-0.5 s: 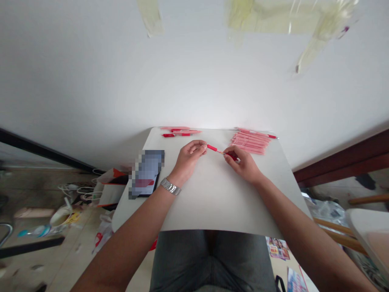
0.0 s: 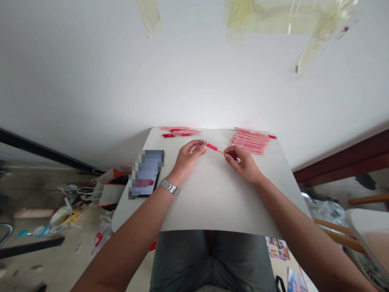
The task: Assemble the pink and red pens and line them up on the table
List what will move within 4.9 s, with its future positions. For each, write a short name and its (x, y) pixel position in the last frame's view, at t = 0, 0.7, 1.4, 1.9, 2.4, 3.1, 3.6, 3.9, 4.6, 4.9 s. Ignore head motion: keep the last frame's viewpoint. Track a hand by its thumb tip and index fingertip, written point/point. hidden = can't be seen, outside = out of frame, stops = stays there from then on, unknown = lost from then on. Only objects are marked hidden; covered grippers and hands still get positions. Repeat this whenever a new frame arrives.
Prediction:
left hand: (206, 147)/(205, 143) (201, 146)/(201, 144) (199, 153)/(200, 149) (198, 155)/(199, 153) (203, 148)/(202, 146) (201, 143)/(200, 140) (203, 144)/(203, 141) (204, 145)/(204, 143) stops

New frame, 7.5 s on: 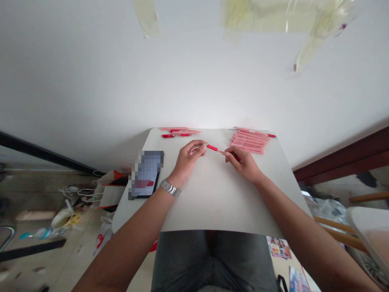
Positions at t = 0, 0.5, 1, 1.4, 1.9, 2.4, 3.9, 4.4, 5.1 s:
red pen with clear barrel: (222, 152) (221, 149) (221, 150) (219, 150) (219, 150) (222, 148) (229, 147) stops
left hand: (206, 147)/(206, 145) (204, 145)/(203, 143) (204, 145)/(203, 143) (203, 144)/(203, 143) (203, 144)/(202, 142) (204, 145)/(203, 143) (212, 154)/(212, 151) stops
right hand: (226, 155)/(225, 157) (225, 155)/(227, 153) (227, 154)/(226, 157) (226, 154)/(224, 156) (227, 154)/(222, 157) (229, 152)/(226, 152) (249, 135)/(236, 138) stops

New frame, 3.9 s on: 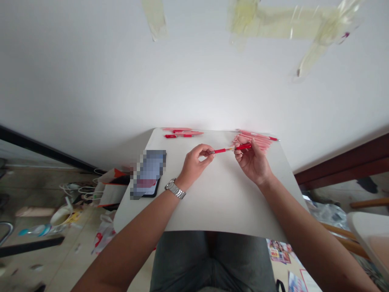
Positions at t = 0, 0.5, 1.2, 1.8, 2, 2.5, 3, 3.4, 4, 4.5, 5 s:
red pen with clear barrel: (232, 148) (232, 148) (231, 148) (212, 156) (213, 156) (217, 153) (213, 153) (214, 152) (218, 155) (220, 153) (231, 153)
left hand: (215, 155)/(214, 153) (214, 155)/(213, 152) (214, 154)/(212, 151) (203, 143)/(201, 142) (204, 144)/(202, 142) (213, 151)/(212, 148) (214, 152)/(211, 150) (214, 155)/(217, 151) (216, 158)/(218, 153) (213, 154)/(215, 153) (213, 156)/(215, 152)
right hand: (252, 138)/(238, 140) (250, 141)/(238, 138) (251, 141)/(237, 139) (221, 164)/(218, 160) (218, 169)/(218, 166) (222, 162)/(223, 162) (221, 164)/(219, 160) (226, 159)/(225, 155) (226, 158)/(223, 154) (229, 156)/(227, 152) (232, 154)/(229, 151)

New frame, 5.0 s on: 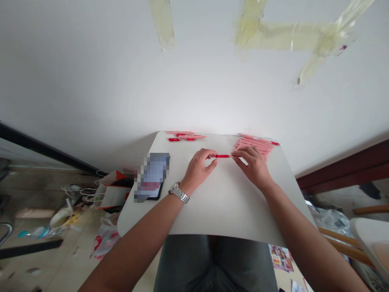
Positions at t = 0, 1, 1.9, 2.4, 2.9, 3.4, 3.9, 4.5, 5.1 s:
red pen with clear barrel: (234, 157) (250, 152) stops
pink pen: (193, 136) (193, 136) (193, 136) (193, 136) (193, 136) hidden hidden (193, 136) (218, 141)
left hand: (216, 160)/(218, 156) (214, 159)/(216, 158) (214, 159)/(216, 160) (215, 162)/(217, 163) (208, 151)/(210, 150) (197, 139)/(199, 137) (197, 138)/(200, 138) (199, 137)/(201, 138) (223, 137)/(222, 137)
right hand: (234, 158)/(232, 155) (251, 151)/(249, 150) (245, 158)/(242, 155) (234, 159)/(235, 161) stops

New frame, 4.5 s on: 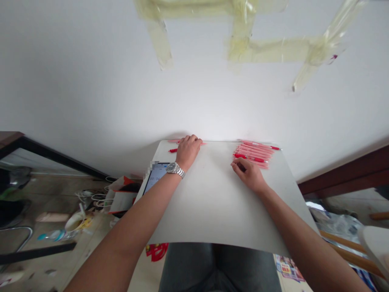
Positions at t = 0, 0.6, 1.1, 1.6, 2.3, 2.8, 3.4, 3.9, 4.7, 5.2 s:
pink pen: (194, 144) (216, 151) (221, 163) (222, 165) (224, 167) stops
left hand: (199, 145)/(202, 145) (221, 146)/(220, 146) (219, 159)/(219, 159) (212, 157)/(218, 154) (215, 160)/(222, 165) (214, 159)/(219, 161) (215, 160)/(221, 159) (217, 161)/(221, 160) (217, 161)/(220, 160) (214, 159)/(219, 158)
right hand: (233, 165)/(234, 168) (233, 165)/(234, 167) (225, 174)/(223, 171) (227, 170)/(223, 172) (228, 169)/(225, 176) (226, 170)/(227, 174) (226, 169)/(223, 171) (227, 169)/(226, 171) (226, 169)/(228, 170) (229, 168)/(225, 174)

